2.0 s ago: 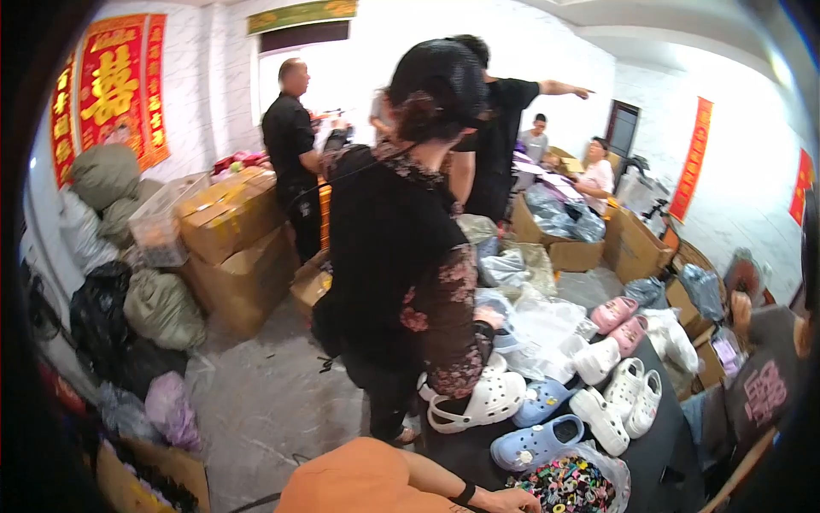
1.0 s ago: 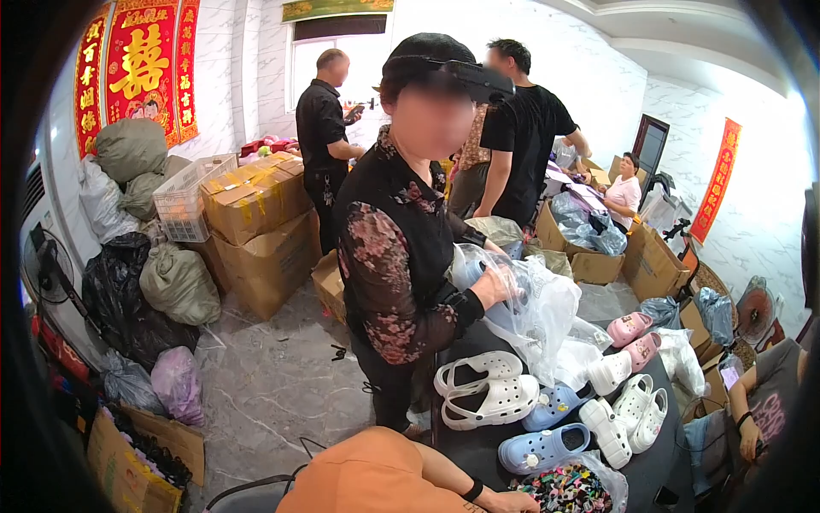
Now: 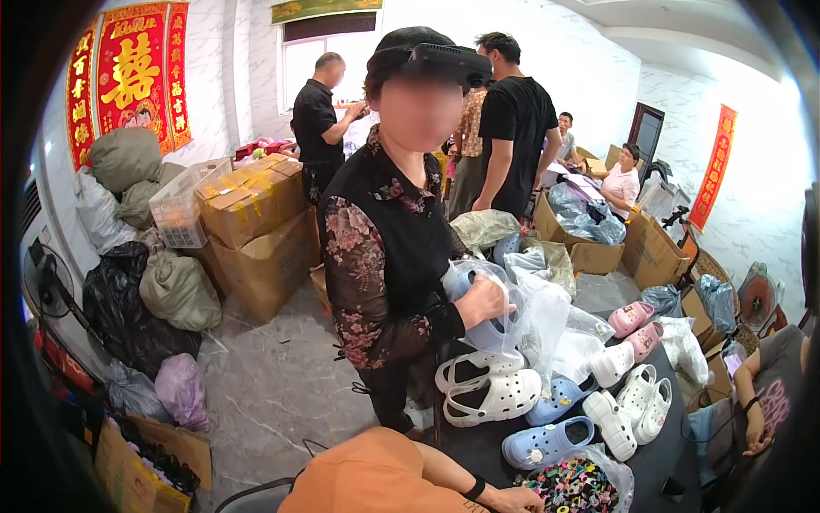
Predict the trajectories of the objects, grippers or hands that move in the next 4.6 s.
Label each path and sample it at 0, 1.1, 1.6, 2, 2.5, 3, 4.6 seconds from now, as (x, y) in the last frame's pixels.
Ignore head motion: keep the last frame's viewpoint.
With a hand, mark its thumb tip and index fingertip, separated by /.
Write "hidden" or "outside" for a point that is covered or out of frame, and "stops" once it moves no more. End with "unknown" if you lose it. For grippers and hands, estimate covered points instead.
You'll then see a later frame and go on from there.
left hand: outside outside outside/(529, 512) outside outside outside outside/(519, 512)

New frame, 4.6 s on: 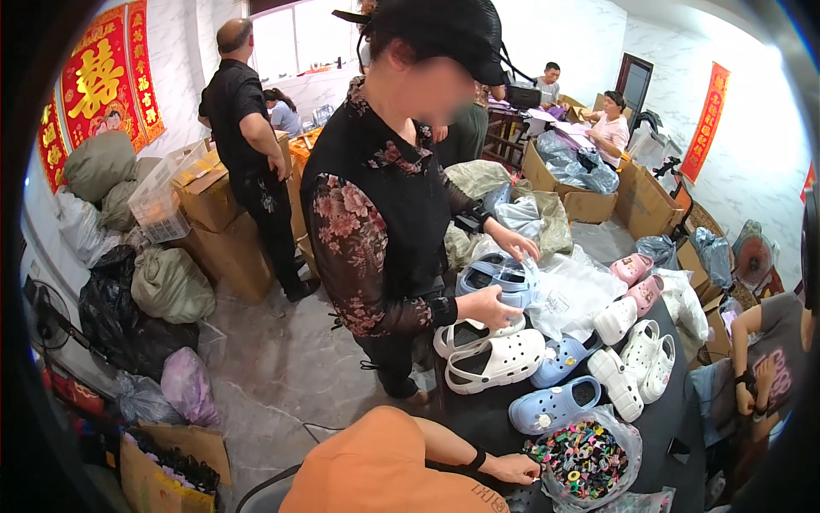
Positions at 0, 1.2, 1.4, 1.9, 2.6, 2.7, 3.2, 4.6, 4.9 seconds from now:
right hand: outside (534, 500)/(529, 493) (532, 501)/(527, 493) (526, 504)/(521, 494) (534, 488)/(527, 479) (532, 479)/(524, 470) (523, 494)/(514, 486) stops

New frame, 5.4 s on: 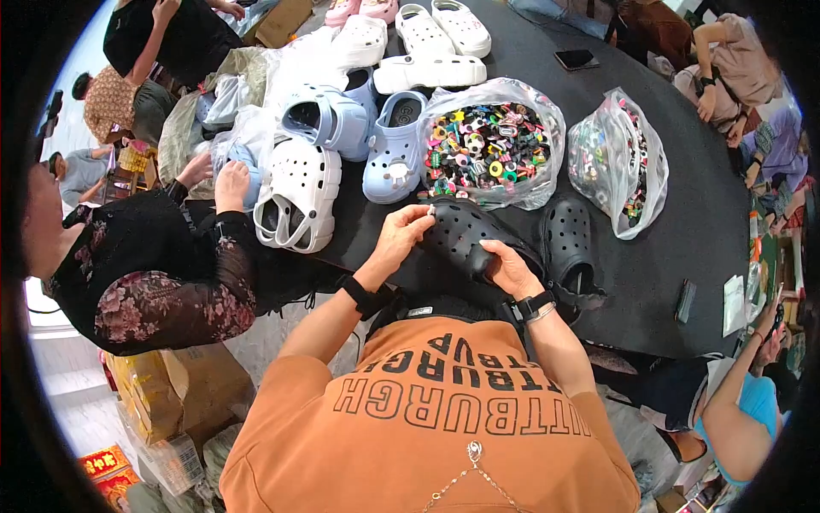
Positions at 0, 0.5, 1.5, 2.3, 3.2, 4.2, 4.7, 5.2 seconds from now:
small white shoe charm: (430, 209) (409, 217) hidden (471, 149) (500, 149) (517, 157) stops
left hand: (432, 218)/(436, 212) (412, 224)/(414, 217) (459, 172)/(461, 157) (468, 157)/(470, 143) (500, 155)/(494, 149) (507, 165)/(504, 154) (504, 158)/(501, 162) (501, 154)/(504, 160)
right hand: (483, 242)/(470, 238) (483, 233)/(468, 229) (527, 194)/(521, 188) (536, 167)/(539, 155) (510, 154)/(513, 146) (521, 162)/(513, 157) (516, 163)/(509, 158) (528, 162)/(518, 153)

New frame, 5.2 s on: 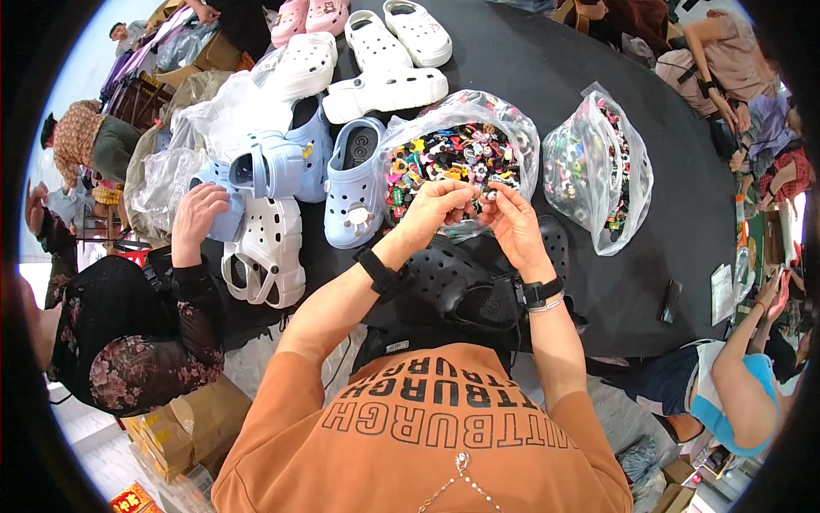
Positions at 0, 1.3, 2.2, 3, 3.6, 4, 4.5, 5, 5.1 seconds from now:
small white shoe charm: (489, 195) hidden hidden hidden (472, 223) (469, 235) (472, 241) (474, 239) (473, 226)
left hand: (470, 191)/(475, 196) (476, 226)/(482, 213) (460, 228)/(454, 220) (465, 215)/(456, 213) (462, 231)/(468, 222) (464, 233)/(469, 229) (468, 236)/(470, 236) (471, 248)/(472, 232) (469, 241)/(466, 223)
right hand: (501, 197)/(490, 185) (485, 212)/(488, 197) (468, 220)/(455, 205) (470, 205)/(462, 189) (479, 229)/(479, 217) (478, 241)/(483, 226) (482, 238)/(476, 228) (483, 239)/(476, 235) (479, 233)/(472, 232)

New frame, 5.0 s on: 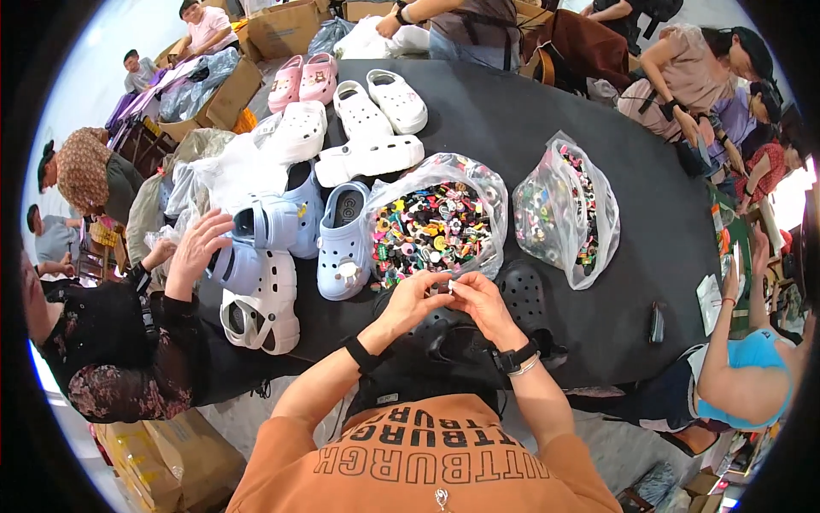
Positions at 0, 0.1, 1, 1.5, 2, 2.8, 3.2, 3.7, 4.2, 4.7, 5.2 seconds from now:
left hand: (449, 292)/(448, 279) (446, 287)/(443, 271) (426, 273)/(427, 266) (441, 274)/(444, 266) (437, 276)/(440, 270) (448, 207)/(447, 201) (431, 188)/(430, 181) (403, 197)/(402, 191) (402, 207)/(402, 202) (404, 214)/(405, 210) (400, 228)/(402, 225)
right hand: (459, 284)/(453, 282) (455, 279)/(449, 279) (485, 228)/(491, 224) (483, 246)/(505, 218) (489, 228)/(494, 203) (463, 213)/(466, 191) (424, 234)/(420, 203) (463, 224)/(464, 203) (448, 214)/(447, 189) (439, 213)/(440, 197) (459, 216)/(450, 216)

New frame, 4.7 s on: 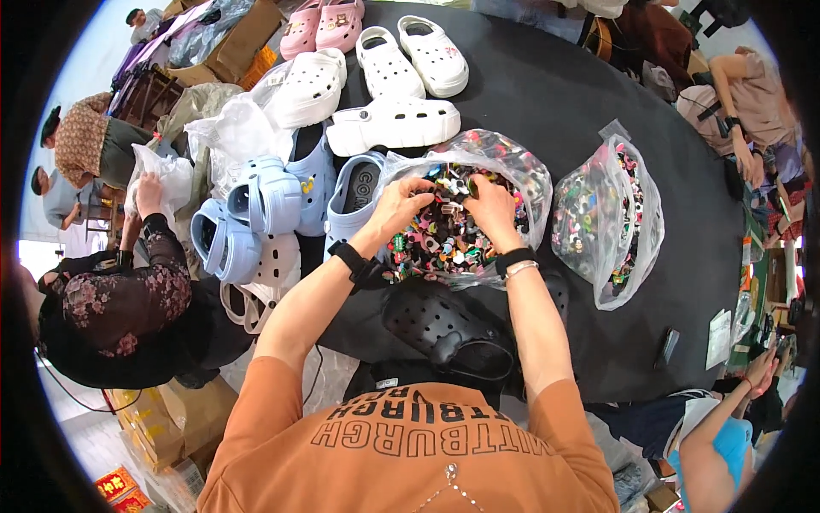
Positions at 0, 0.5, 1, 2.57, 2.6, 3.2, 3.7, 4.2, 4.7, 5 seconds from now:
green shoe charm: hidden hidden hidden hidden hidden (498, 255) (482, 259) (481, 239) (474, 234) (470, 232)
round black shoe charm: hidden hidden (485, 218) (495, 228) (495, 229) (492, 229) (482, 235) hidden hidden hidden
left hand: (430, 198)/(432, 190) (424, 215)/(427, 208) (414, 238)/(420, 230) (437, 266)/(433, 253) (438, 262)/(433, 250) (441, 236)/(444, 229) (449, 225)/(451, 235) (465, 247)/(469, 237) (463, 235)/(469, 238) (460, 228)/(468, 233)
right hand: (471, 199)/(475, 179) (495, 211)/(483, 207) (490, 225)/(484, 210) (497, 237)/(497, 215) (497, 238)/(496, 216) (505, 229)/(497, 225) (498, 232)/(489, 231) (512, 217)/(500, 206) (505, 227)/(482, 219) (486, 232)/(483, 217)

